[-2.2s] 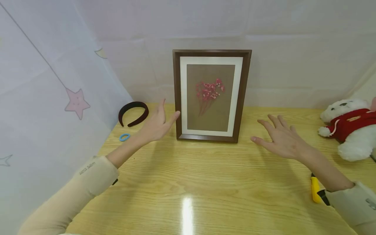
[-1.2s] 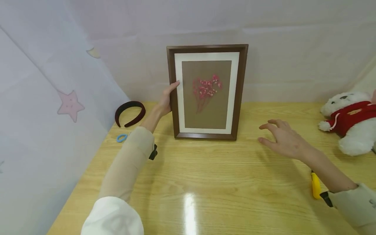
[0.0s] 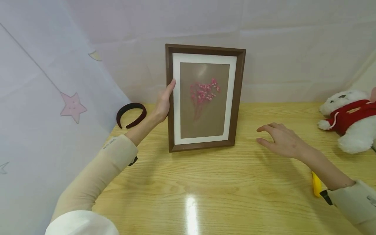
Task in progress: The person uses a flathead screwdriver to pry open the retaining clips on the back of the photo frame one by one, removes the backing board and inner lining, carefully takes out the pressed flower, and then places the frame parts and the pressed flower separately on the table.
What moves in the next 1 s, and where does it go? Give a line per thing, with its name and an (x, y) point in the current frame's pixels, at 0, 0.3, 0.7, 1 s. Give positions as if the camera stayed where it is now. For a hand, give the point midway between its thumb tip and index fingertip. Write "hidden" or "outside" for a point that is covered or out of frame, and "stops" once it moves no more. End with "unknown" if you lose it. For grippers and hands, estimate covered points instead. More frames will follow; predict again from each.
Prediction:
brown wooden photo frame: hidden (200, 102) (192, 110) (185, 116)

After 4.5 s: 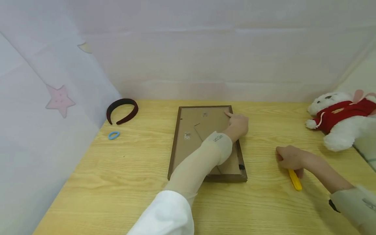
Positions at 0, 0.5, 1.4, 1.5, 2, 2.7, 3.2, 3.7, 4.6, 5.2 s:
yellow flathead screwdriver: (293, 174) (297, 166) (206, 115) (204, 115) (193, 117) hidden hidden (212, 114) (202, 103) hidden
left hand: (235, 122) (236, 125) (180, 123) (180, 122) (179, 121) (179, 121) (180, 122) (180, 121) (177, 120) unknown
right hand: (275, 163) (267, 151) (204, 116) (201, 115) (191, 116) (185, 117) (188, 117) (188, 118) (180, 114) unknown

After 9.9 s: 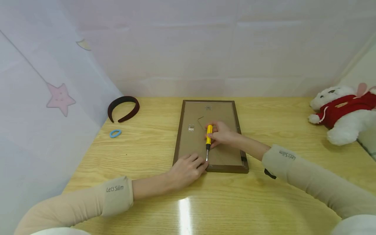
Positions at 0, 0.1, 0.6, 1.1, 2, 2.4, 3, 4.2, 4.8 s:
yellow flathead screwdriver: (209, 141) (209, 141) (211, 139) (212, 140) (208, 140) (209, 140) (212, 142) (211, 162) (218, 154)
right hand: (202, 131) (201, 132) (204, 129) (205, 129) (200, 128) (201, 129) (205, 132) (205, 160) (213, 152)

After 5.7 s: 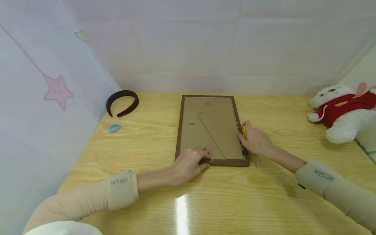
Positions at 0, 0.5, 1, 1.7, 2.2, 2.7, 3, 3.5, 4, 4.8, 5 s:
yellow flathead screwdriver: (245, 133) (244, 131) (275, 158) (278, 146) (279, 145) (283, 161) (284, 160) (285, 159) (279, 139) stops
left hand: (205, 162) (205, 161) (191, 142) (186, 130) (185, 120) (185, 112) (186, 109) (186, 109) (182, 105) (183, 97) (184, 98)
right hand: (236, 131) (237, 131) (255, 133) (263, 139) (264, 137) (263, 135) (264, 135) (264, 133) (259, 128) (242, 100) unknown

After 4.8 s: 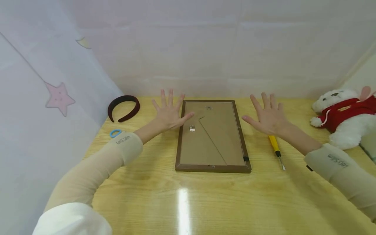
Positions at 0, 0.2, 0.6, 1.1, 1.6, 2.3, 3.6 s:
left hand: (183, 102) (185, 103) (187, 103) (186, 105) (184, 109) (191, 117) unknown

